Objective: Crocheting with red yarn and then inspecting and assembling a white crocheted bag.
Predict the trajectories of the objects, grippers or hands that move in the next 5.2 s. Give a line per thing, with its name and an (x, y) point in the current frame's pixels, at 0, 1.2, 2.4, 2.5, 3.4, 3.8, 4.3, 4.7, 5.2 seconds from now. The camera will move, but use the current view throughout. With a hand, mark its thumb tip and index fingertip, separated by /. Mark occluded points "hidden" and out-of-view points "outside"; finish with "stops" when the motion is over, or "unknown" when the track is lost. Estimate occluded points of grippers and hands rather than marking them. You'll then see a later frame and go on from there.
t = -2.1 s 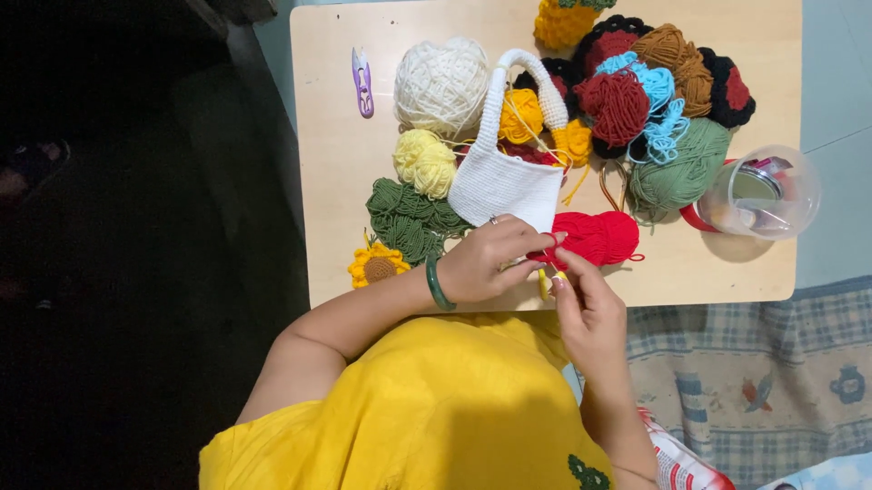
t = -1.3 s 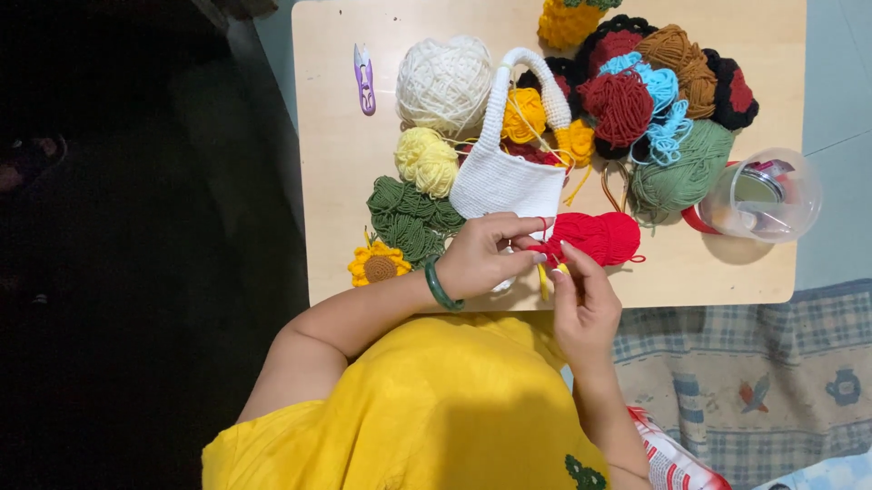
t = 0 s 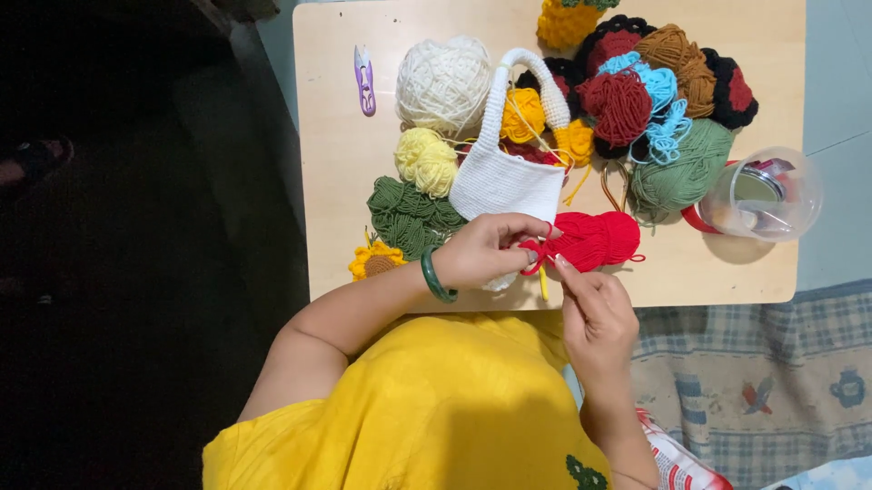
yellow crochet hook: (559, 272) (562, 280) (563, 277) (564, 278) (556, 272) (583, 288) (556, 277) (569, 284) (566, 284)
left hand: (534, 258)/(554, 234) (548, 257)/(557, 224) (551, 261)/(562, 213) (550, 262)/(565, 215) (540, 269)/(565, 230) (541, 273)/(568, 231) (534, 276)/(559, 239) (564, 271)/(575, 219) (564, 267)/(581, 216)
right hand: (571, 282)/(558, 264) (566, 281)/(554, 244) (564, 280)/(566, 248) (566, 278)/(564, 251) (571, 290)/(558, 273) (577, 287)/(563, 273) (577, 296)/(560, 279) (574, 285)/(568, 255) (570, 286)/(563, 254)

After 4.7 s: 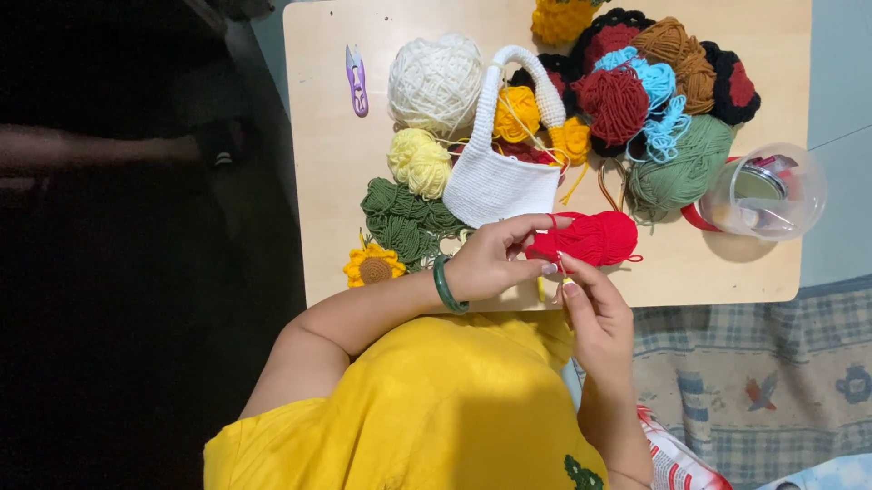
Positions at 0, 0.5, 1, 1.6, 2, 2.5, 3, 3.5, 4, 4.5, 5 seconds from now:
yellow crochet hook: (567, 284) (564, 284) (571, 280) (572, 279) (568, 280) (568, 283) (568, 278) (564, 281) (562, 288) (571, 296) (550, 272)
left hand: (561, 272)/(572, 217) (561, 267)/(578, 215) (559, 255)/(574, 222) (563, 264)/(571, 218) (561, 270)/(574, 221) (556, 275)/(571, 222) (550, 274)/(569, 227) (537, 276)/(566, 239) (533, 277)/(564, 240) (560, 272)/(579, 213) (537, 283)/(548, 202)
right hand: (571, 285)/(565, 255) (568, 285)/(561, 253) (570, 282)/(565, 250) (573, 280)/(569, 250) (568, 281)/(568, 257) (569, 283)/(567, 268) (571, 285)/(569, 273) (573, 294)/(568, 283) (570, 300)/(564, 287) (576, 293)/(567, 255) (557, 272)/(549, 243)

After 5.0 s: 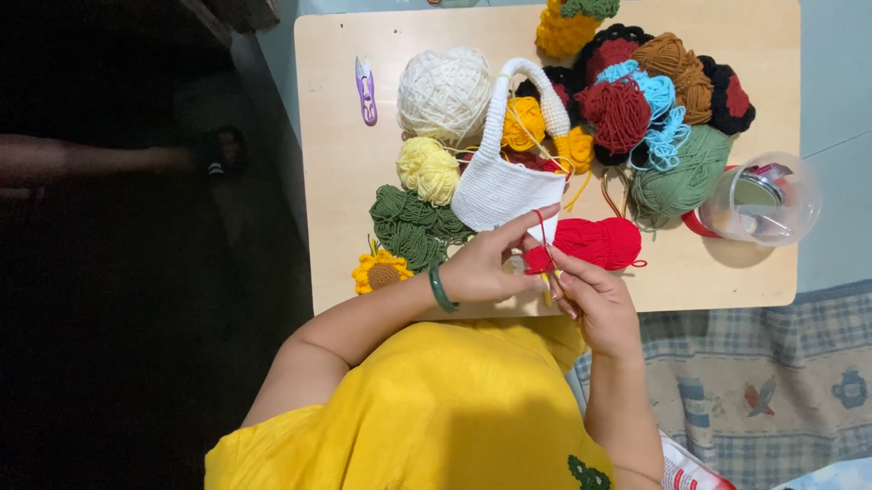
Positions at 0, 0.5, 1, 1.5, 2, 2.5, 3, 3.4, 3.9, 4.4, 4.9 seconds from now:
yellow crochet hook: (557, 278) (551, 268) (544, 268) (546, 275) (538, 278) (540, 274) (613, 276) (577, 267) (554, 279) (559, 279) (578, 286)
small red crocheted piece: (538, 259) (533, 253) (527, 253) (530, 254) (521, 257) (522, 254) (607, 243) (559, 251) (527, 260) (525, 268) (515, 256)
left hand: (546, 288)/(556, 209) (529, 250)/(543, 202) (521, 247)/(538, 204) (515, 234)/(538, 199) (528, 263)/(546, 222) (530, 260)/(541, 213) (489, 239)/(499, 205) (511, 262)/(518, 215) (535, 269)/(547, 241) (535, 272)/(541, 259) (523, 247)/(529, 242)
right hand: (564, 277)/(556, 249) (537, 268)/(535, 252) (532, 274)/(536, 269) (530, 276)/(531, 274) (523, 283)/(526, 283) (540, 282)/(540, 247) (614, 268)/(626, 235) (570, 272)/(580, 242) (551, 282)/(567, 245) (556, 283)/(574, 254) (570, 283)/(583, 256)

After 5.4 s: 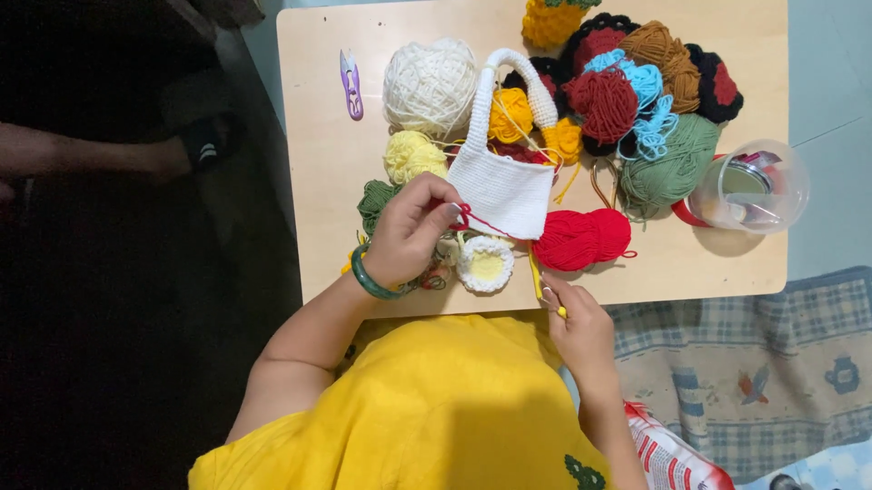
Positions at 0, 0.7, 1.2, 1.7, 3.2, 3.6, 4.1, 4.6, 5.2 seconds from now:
yellow crochet hook: (557, 306) (659, 303) (667, 278) (664, 231) (649, 242) stops
small red crocheted piece: (461, 215) (452, 234) (433, 231) (427, 234) (404, 257) (395, 221) (422, 145) (458, 131) (472, 146)
purple thread snips: (352, 86) (352, 86) (352, 86) (352, 86) hidden (368, 70) (551, 212) (547, 206) (542, 199)
left hand: (455, 203)/(462, 202) (458, 225)/(461, 227) (433, 221)/(438, 225) (421, 223)/(426, 227) (396, 250)/(395, 254) (389, 215)/(392, 218) (434, 131)/(441, 132) (465, 113)/(476, 118) (484, 129)/(496, 136)
right hand: (547, 290)/(543, 276) (654, 276)/(646, 274) (661, 286)/(675, 275) (654, 234)/(682, 233) (357, 79)/(357, 55) (371, 102)/(365, 37) (559, 210)/(527, 186) (556, 216)/(538, 203) (520, 197)/(534, 180)

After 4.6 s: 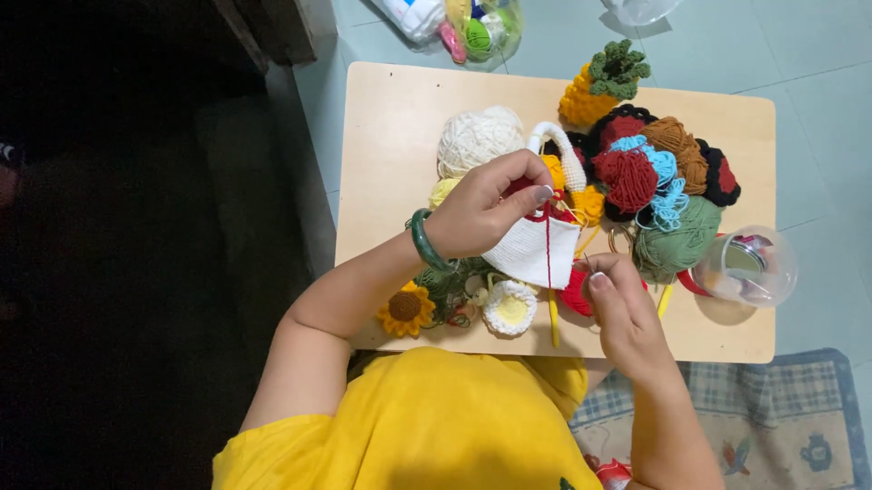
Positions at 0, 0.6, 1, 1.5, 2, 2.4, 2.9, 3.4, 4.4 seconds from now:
small red crocheted piece: (534, 200) (554, 215) (541, 215) (576, 297) (602, 304) (595, 302) (586, 304) (585, 313) (571, 308)
purple thread snips: (586, 268) (584, 262) (624, 287) (620, 315) (646, 317) (629, 311) (627, 301) (621, 303) (611, 337)
left hand: (544, 187)/(551, 191) (568, 204)/(576, 211) (553, 204)/(560, 205) (580, 302)/(587, 285) (589, 292)/(606, 283) (574, 298)/(586, 288) (568, 307)/(578, 288) (578, 319)/(588, 305) (561, 301)/(558, 288)
right hand: (597, 278)/(578, 265) (566, 259)/(578, 245) (594, 269)/(597, 244) (577, 307)/(587, 289) (604, 305)/(606, 304) (588, 306)/(595, 307) (591, 305)/(597, 305) (584, 311)/(591, 313) (569, 316)/(584, 301)

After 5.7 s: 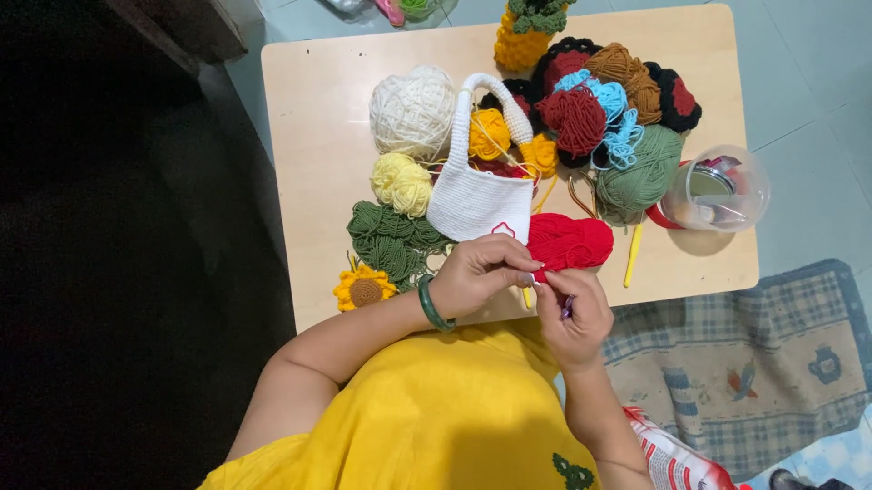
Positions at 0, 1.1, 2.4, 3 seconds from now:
small red crocheted piece: (540, 274) (538, 260) (692, 245) (679, 273)
purple thread snips: (568, 308) (589, 262) (756, 262) (729, 269)
left hand: (531, 277)/(535, 265) (523, 255)/(535, 243) (434, 254)/(439, 230) (372, 252)/(370, 233)
right hand: (539, 281)/(547, 274) (563, 263)/(573, 224) (714, 251)/(747, 220) (698, 269)/(699, 257)

